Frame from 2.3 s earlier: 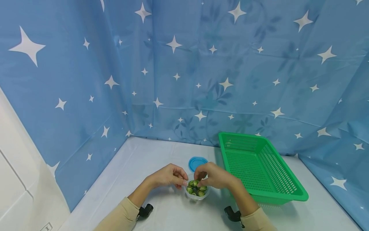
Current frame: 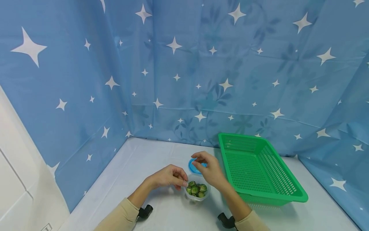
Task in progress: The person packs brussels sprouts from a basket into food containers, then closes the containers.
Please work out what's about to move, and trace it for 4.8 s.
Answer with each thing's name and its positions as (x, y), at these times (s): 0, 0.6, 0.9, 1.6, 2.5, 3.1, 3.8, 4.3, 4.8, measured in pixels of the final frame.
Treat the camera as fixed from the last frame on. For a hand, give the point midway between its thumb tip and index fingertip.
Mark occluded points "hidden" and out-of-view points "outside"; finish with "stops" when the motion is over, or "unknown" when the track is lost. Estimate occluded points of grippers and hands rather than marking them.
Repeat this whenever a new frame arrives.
blue plastic container lid: (198, 166) (198, 166) (198, 166) (199, 165) (198, 163) (197, 158) (196, 158) (195, 163) (196, 168)
left hand: (190, 184) (187, 167) (189, 162) (193, 160) (195, 162) (194, 155) (193, 154) (191, 160) (190, 164)
right hand: (195, 161) (198, 158) (201, 158) (206, 161) (207, 164) (207, 158) (205, 156) (202, 159) (201, 163)

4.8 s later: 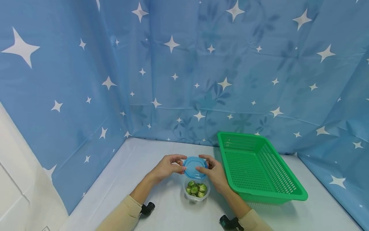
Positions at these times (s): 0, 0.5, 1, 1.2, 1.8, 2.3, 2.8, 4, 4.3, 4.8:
blue plastic container lid: (195, 167) (196, 173) (196, 178) (196, 180) (196, 185) stops
left hand: (190, 164) (190, 168) (190, 172) (191, 175) (192, 179) stops
right hand: (201, 162) (201, 165) (199, 170) (199, 172) (199, 176) (198, 176) (197, 175) (197, 176) (196, 176) (195, 183)

